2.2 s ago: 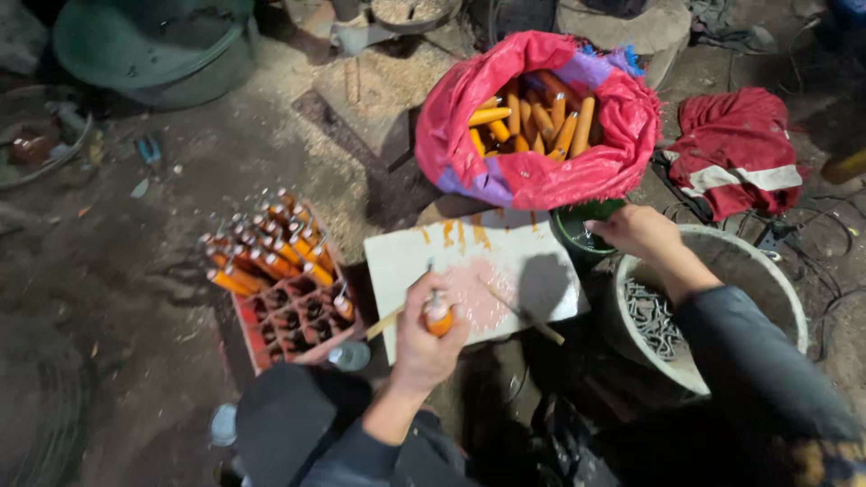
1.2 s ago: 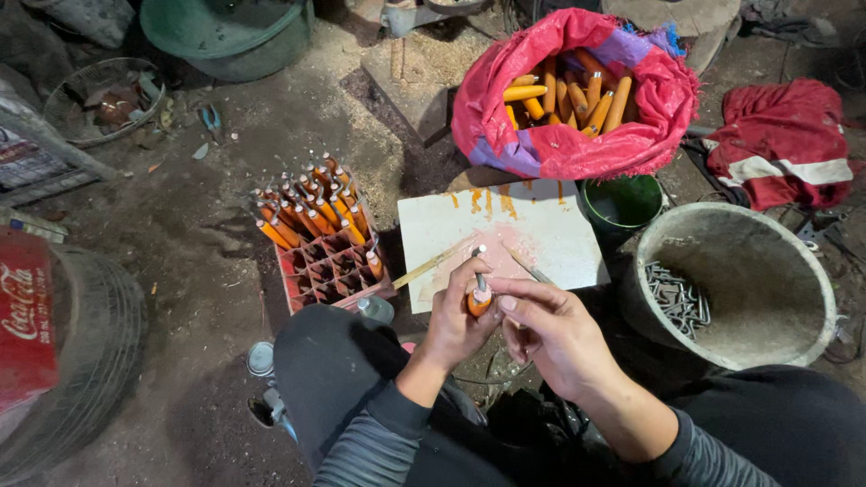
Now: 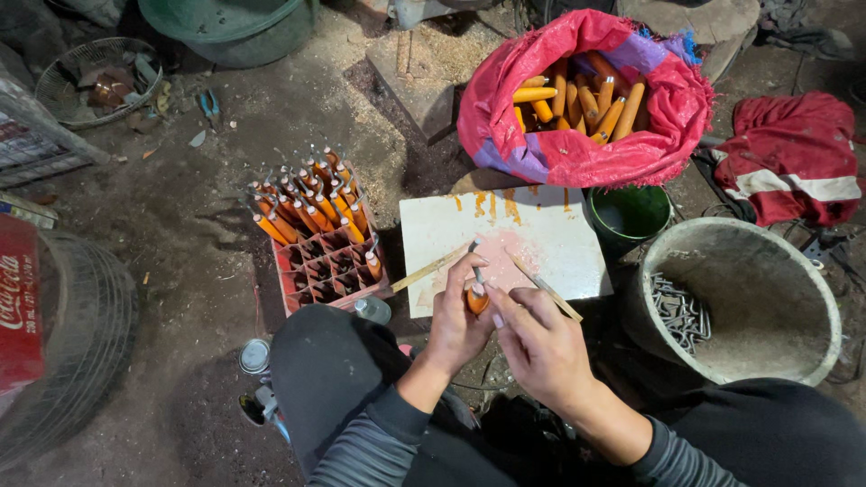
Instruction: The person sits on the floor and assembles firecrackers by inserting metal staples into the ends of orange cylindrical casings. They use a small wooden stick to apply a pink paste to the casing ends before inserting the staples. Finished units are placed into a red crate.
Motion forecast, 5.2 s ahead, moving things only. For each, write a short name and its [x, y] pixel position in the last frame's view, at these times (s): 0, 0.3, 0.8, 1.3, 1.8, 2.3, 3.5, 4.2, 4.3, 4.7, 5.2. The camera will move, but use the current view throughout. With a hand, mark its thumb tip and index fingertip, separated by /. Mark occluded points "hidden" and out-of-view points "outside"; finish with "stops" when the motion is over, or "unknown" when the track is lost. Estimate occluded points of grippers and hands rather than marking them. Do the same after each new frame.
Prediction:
orange wooden handle: [476, 299] [475, 294] [480, 288] [477, 280] [476, 278] [476, 283] [478, 290] [479, 286] [480, 286] [481, 290] [487, 288]
bent metal hook rod: [476, 264] [472, 258] [480, 253] [478, 244] [470, 242] [470, 245] [476, 250] [478, 248] [478, 248] [485, 248] [488, 246]
left hand: [498, 293]/[478, 258] [493, 293]/[476, 255] [495, 291]/[479, 249] [483, 292]/[469, 237] [490, 288]/[470, 242] [493, 285]/[473, 245] [497, 291]/[477, 250] [497, 295]/[478, 249] [496, 296]/[480, 248] stops
right hand: [500, 322]/[490, 285] [500, 317]/[505, 294] [498, 303]/[497, 278] [492, 311]/[492, 276] [495, 307]/[500, 263] [491, 310]/[489, 266] [486, 311]/[494, 267] [489, 305]/[494, 263] [489, 305]/[494, 263] [489, 308]/[482, 276] [498, 296]/[493, 268]

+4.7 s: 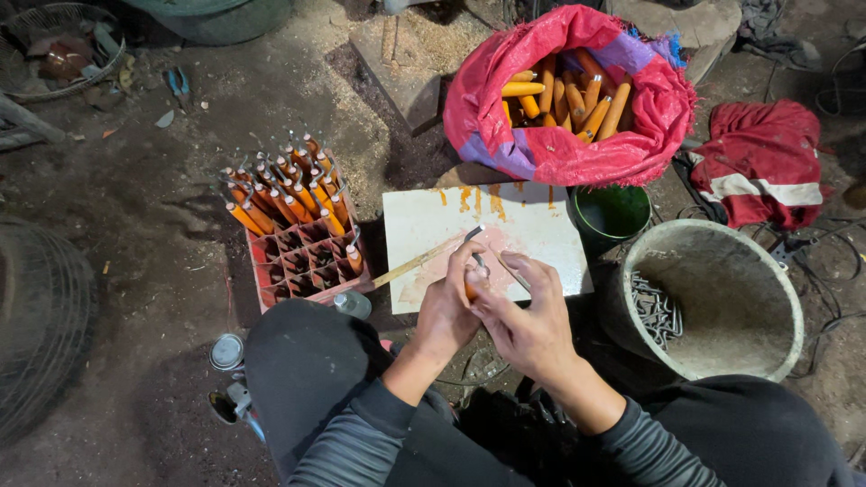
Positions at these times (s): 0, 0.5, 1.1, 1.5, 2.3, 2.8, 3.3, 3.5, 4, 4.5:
bent metal hook rod: [475, 243] [479, 242] [471, 243] [476, 245] [460, 212] [463, 205] [451, 210] stops
left hand: [487, 293]/[475, 243] [490, 295]/[478, 243] [493, 291]/[474, 242] [492, 290]/[478, 245] [473, 251]/[435, 210] [445, 246]/[444, 232] [448, 238]/[463, 242] [440, 236]/[457, 243] [440, 243]/[469, 244] [451, 255]/[473, 245]
right hand: [480, 306]/[475, 274] [489, 293]/[486, 265] [488, 299]/[480, 266] [484, 298]/[477, 269] [468, 289]/[459, 288] [459, 288]/[459, 278] [451, 296]/[452, 290] [449, 298]/[450, 294] [449, 301]/[451, 302] [452, 306]/[456, 307]

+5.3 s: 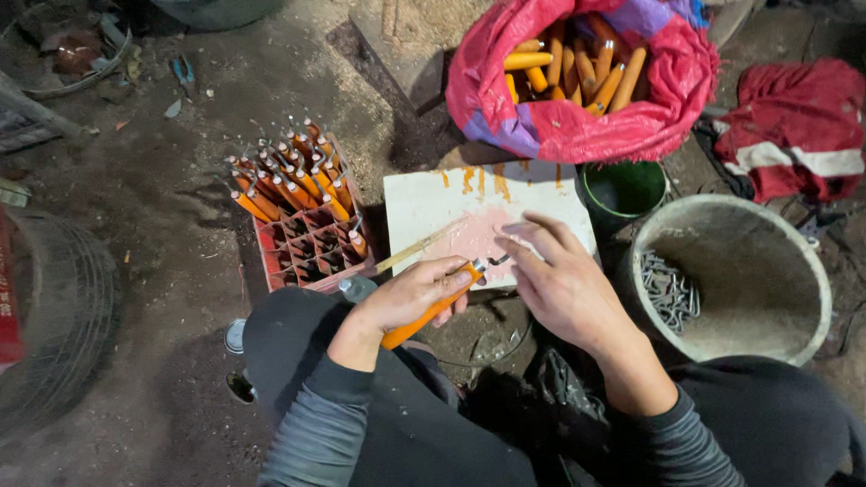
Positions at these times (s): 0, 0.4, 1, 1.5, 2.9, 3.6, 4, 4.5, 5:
orange wooden handle: [432, 307] [438, 306] [454, 274] [460, 275] [460, 250] [422, 224] [423, 230] [425, 224] [437, 232]
bent metal hook rod: [497, 260] [506, 268] [514, 254] [502, 269] [509, 236] [512, 258] [501, 265] [499, 270] [499, 244]
left hand: [467, 274]/[475, 287] [472, 287]/[482, 284] [478, 291]/[468, 256] [479, 292]/[472, 259] [481, 265]/[468, 237] [434, 220]/[420, 205] [439, 226]/[418, 217] [440, 228]/[420, 218] [446, 240]/[437, 220]
right hand: [515, 276]/[504, 245] [514, 288]/[521, 278] [532, 277]/[545, 275] [505, 291]/[518, 285] [537, 258]/[533, 279] [533, 261]/[541, 271] [513, 271]/[519, 279] [513, 280]/[513, 293] [521, 260]/[523, 276]

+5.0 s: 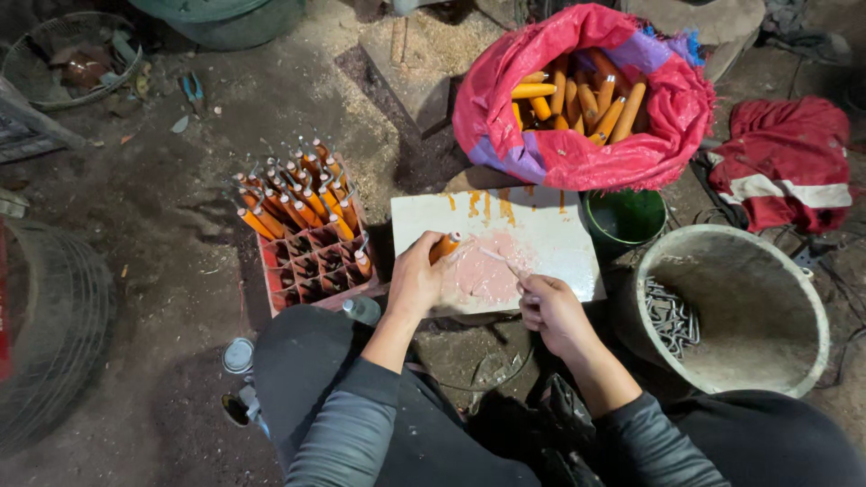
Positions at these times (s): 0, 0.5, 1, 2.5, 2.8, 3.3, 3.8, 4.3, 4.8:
orange wooden handle: [442, 249] [459, 252] [440, 265] [475, 312] [475, 311] [477, 306] [459, 322] [476, 290] [495, 294]
bent metal hook rod: [502, 261] [501, 253] [518, 253] [521, 300] [519, 300] [514, 302] [521, 306] [537, 245] [513, 248]
left hand: [451, 257]/[442, 237] [471, 264]/[462, 240] [466, 273]/[469, 246] [483, 295]/[491, 310] [483, 294]/[490, 310] [486, 311]/[491, 301] [477, 298]/[488, 316] [482, 281]/[486, 277] [499, 282]/[506, 271]
right hand: [523, 278]/[525, 293] [522, 270]/[524, 287] [534, 266]/[539, 279] [544, 311]/[547, 301] [529, 312]/[538, 304] [518, 313]/[528, 306] [543, 314]/[547, 303] [569, 271]/[567, 270] [538, 275]/[538, 256]

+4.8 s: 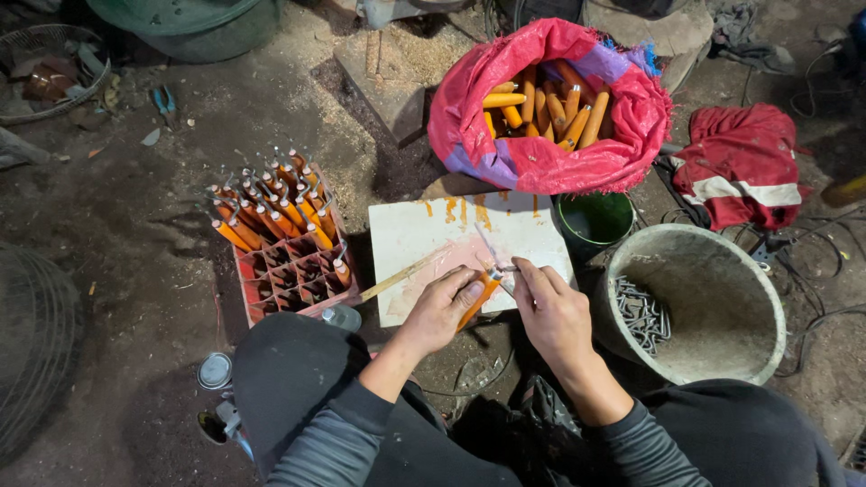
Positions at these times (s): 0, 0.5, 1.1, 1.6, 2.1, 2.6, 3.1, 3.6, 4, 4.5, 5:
orange wooden handle: [476, 298] [474, 295] [466, 277] [457, 270] [465, 291] [453, 294] [465, 299] [461, 303] [462, 301] [459, 304] [453, 306]
bent metal hook rod: [492, 252] [490, 251] [522, 251] [517, 260] [517, 286] [504, 294] [483, 231] [444, 227] [440, 224] [437, 229] [431, 233]
left hand: [480, 285]/[486, 275] [479, 281]/[485, 283] [469, 273]/[470, 260] [466, 275]/[466, 255] [473, 300]/[479, 279] [477, 304]/[481, 282] [481, 278]/[461, 256] [466, 281]/[436, 217] [432, 251]/[409, 215] [397, 242]/[396, 232] [469, 278]/[439, 229]
right hand: [517, 277]/[516, 259] [523, 279]/[517, 256] [546, 275]/[537, 271] [548, 281]/[538, 285] [539, 304]/[542, 300] [510, 312]/[519, 308] [482, 293]/[487, 256] [455, 295]/[449, 291] [441, 302]/[445, 295] [437, 307]/[445, 305] [442, 327]/[440, 291]

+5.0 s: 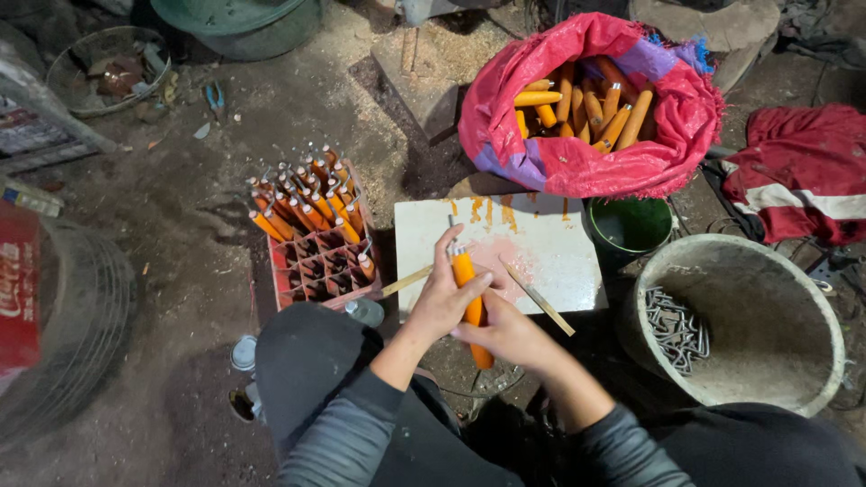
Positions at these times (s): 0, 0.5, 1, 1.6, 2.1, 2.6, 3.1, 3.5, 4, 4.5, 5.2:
orange wooden handle: [471, 303] [459, 282] [458, 275] [474, 299] [469, 292] [470, 291] [478, 302] [481, 303] [479, 308] [477, 305] [486, 305]
bent metal hook rod: [452, 229] [450, 224] [456, 235] [476, 261] [469, 252] [469, 249] [487, 259] [490, 257] [489, 263] [483, 257] [499, 258]
left hand: [487, 276]/[460, 225] [478, 270]/[462, 231] [480, 273]/[468, 244] [496, 304]/[482, 260] [490, 293]/[476, 253] [492, 298]/[478, 254] [503, 315]/[492, 265] [504, 315]/[493, 265] [503, 316]/[491, 265] [499, 313]/[485, 261] [492, 317]/[492, 261]
right hand: [458, 323]/[459, 287] [624, 231]/[626, 226] [617, 213]/[641, 208] [490, 311]/[482, 281] [485, 318]/[478, 280] [485, 308]/[502, 297] [492, 307]/[509, 286] [494, 303]/[510, 286] [497, 305]/[501, 299] [493, 310]/[484, 287] [493, 320]/[494, 283]

